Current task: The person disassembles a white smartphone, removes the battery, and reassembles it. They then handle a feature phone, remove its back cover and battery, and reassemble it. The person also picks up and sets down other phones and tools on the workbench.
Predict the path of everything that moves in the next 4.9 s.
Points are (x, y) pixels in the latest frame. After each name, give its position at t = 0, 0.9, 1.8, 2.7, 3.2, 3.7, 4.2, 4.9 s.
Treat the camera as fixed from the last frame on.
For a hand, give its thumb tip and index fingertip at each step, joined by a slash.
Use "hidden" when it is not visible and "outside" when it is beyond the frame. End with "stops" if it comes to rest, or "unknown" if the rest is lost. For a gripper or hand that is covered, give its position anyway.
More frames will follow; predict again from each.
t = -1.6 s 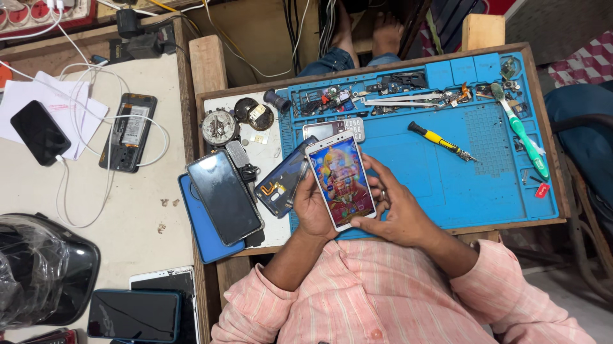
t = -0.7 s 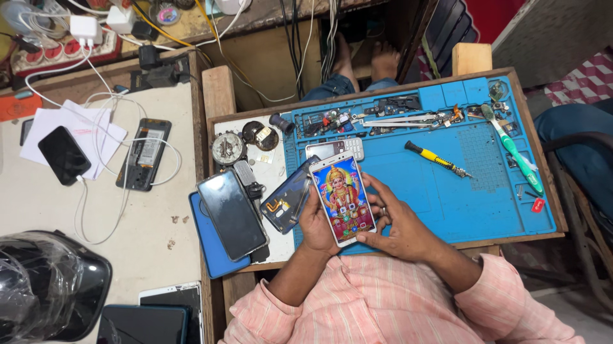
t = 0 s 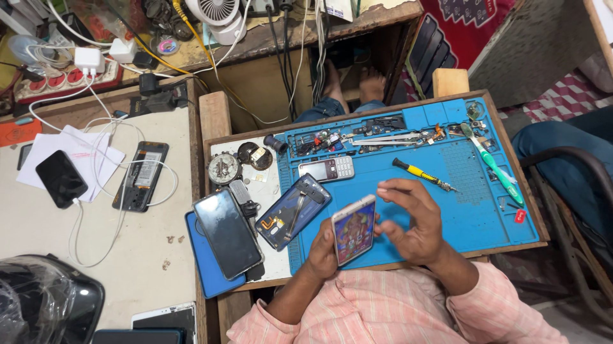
white smartphone: (353, 230) (363, 234) (343, 221) (340, 214) (341, 212) (334, 216) (379, 199) (380, 204)
dark blue phone back cover: (293, 211) (293, 211) (293, 211) (293, 211) (293, 211) (293, 211) (263, 219) (263, 203)
left hand: (326, 229)/(367, 206) (342, 257)/(378, 221) (310, 217)/(351, 190) (304, 225)/(354, 201) (299, 222)/(351, 200) (348, 241)/(319, 186) (345, 244)/(325, 188) (280, 214)/(238, 180)
right hand: (378, 224)/(383, 193) (384, 223)/(383, 217) (383, 203)/(377, 191) (380, 244)/(364, 205) (380, 233)/(364, 202) (371, 242)/(359, 190) (376, 236)/(387, 181) (382, 236)/(395, 182)

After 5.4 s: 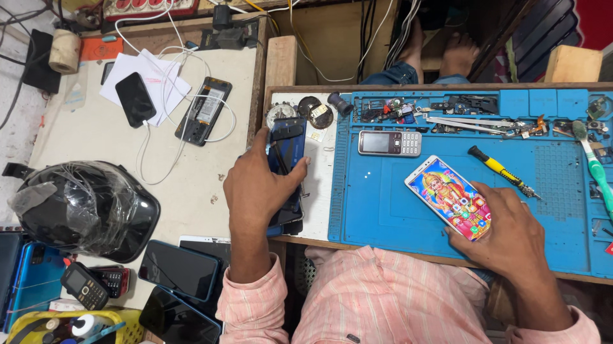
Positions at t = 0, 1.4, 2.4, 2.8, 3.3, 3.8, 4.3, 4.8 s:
silver feature phone: (389, 143) (364, 140) (390, 144) stops
dark blue phone back cover: (287, 162) (324, 166) (327, 177) (327, 177) (327, 177) (320, 180) (313, 182) (312, 182)
black smartphone: (275, 177) (275, 177) (261, 159) (288, 200) (286, 193) stops
keys with metal tag: (298, 147) (298, 147) (298, 147) (298, 156) (291, 138) (287, 138) (287, 136) (277, 127)
left hand: (305, 164)/(263, 129) (341, 173)/(306, 143) (296, 171)/(303, 162) (294, 155)/(295, 152) (276, 139)/(278, 138) (266, 133)/(269, 132) (268, 128)/(273, 132) (288, 134)/(270, 116)
right hand: (450, 234)/(478, 185) (353, 135)/(363, 135) (349, 214)/(344, 175) (348, 214)/(343, 177) (348, 216)/(339, 178) (344, 217)/(338, 178) (339, 207)/(333, 174) (339, 208)/(333, 174)

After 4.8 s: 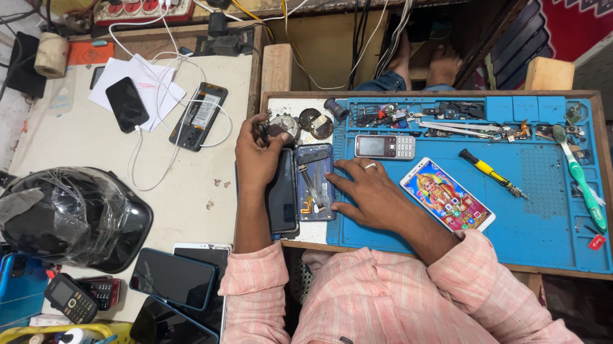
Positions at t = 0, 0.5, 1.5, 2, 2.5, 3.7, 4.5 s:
black smartphone: (282, 194) (282, 194) (282, 194) (282, 194) (282, 194) (271, 190) (293, 159)
bright blue phone case: (239, 198) (239, 198) hidden hidden hidden (246, 196) (267, 184)
keys with metal tag: (271, 132) (267, 136) (248, 131) (273, 125) (271, 113) (222, 153) (242, 151)
left hand: (284, 137)/(266, 120) (276, 132)/(266, 131) (248, 123)/(240, 122) (292, 139)/(270, 126) (289, 133)/(267, 113) (237, 165)/(222, 158) (251, 161)/(243, 157)
right hand: (336, 209)/(329, 176) (337, 210)/(330, 177) (336, 209)/(330, 176) (336, 210)/(328, 176) (336, 209)/(328, 176) (292, 251)/(266, 179) (298, 209)/(284, 115)

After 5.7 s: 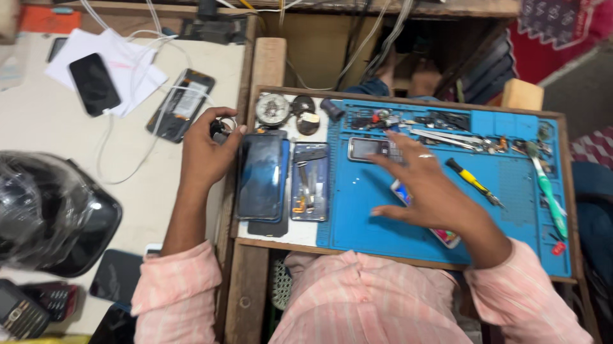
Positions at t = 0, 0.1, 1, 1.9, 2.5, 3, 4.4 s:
white smartphone: (424, 212) (424, 212) (446, 205) (429, 209) (435, 207) (527, 213) (452, 192)
silver feature phone: (374, 150) (374, 150) (374, 150) (374, 150) (374, 150) (374, 150) (387, 245)
keys with metal tag: (222, 128) (258, 132) (311, 145) (301, 167) (297, 161) hidden (303, 190)
left hand: (245, 130)/(235, 116) (279, 140)/(274, 123) (346, 142)/(334, 136) (311, 136)/(309, 132) (318, 152)/(310, 141) (353, 166)/(341, 150) (402, 229)/(420, 198)
right hand: (376, 214)/(372, 159) (426, 217)/(432, 163) (443, 254)/(463, 200) (427, 240)/(443, 198) (428, 240)/(451, 185) (540, 241)/(504, 184) (443, 220)/(481, 176)

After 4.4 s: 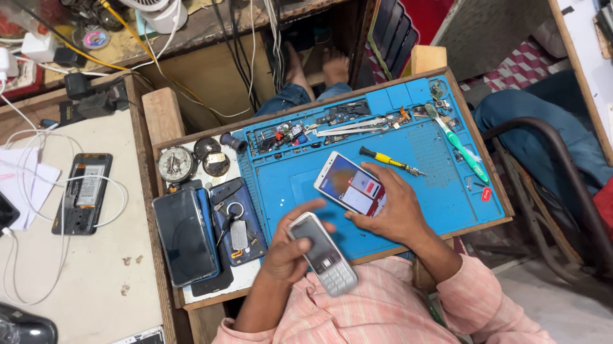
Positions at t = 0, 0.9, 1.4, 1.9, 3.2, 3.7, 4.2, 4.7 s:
white smartphone: (351, 186) (275, 204) (242, 214) (240, 222) stops
silver feature phone: (322, 253) (357, 250) (344, 236) (336, 218) (315, 195) stops
wooden support plank: (428, 59) (428, 59) (428, 59) (428, 59) (428, 59) (428, 59) (369, 67) (356, 76)
left hand: (306, 244)/(320, 205) (332, 287)/(341, 219) (325, 283)/(311, 200) (324, 244)/(299, 187) (326, 207)/(297, 169) (325, 207)/(298, 170) (323, 210)/(299, 171) (320, 214)/(291, 174)
right hand: (350, 216)/(364, 165) (281, 222)/(268, 188) (254, 237)/(247, 192) (292, 209)/(280, 191) (423, 171)/(430, 152) (503, 152)/(461, 139) (487, 147)/(445, 142) (558, 130)/(556, 127)

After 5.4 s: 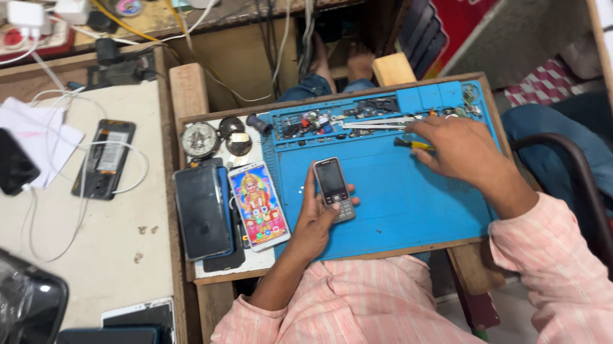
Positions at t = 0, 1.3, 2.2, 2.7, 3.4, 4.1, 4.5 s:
left hand: (339, 205)/(315, 163) (334, 202)/(308, 163) (328, 207)/(309, 163) (329, 204)/(312, 167) stops
right hand: (416, 154)/(411, 129) (344, 200)/(328, 178) (345, 201)/(329, 179) (344, 200)/(329, 179) (345, 203)/(328, 184) stops

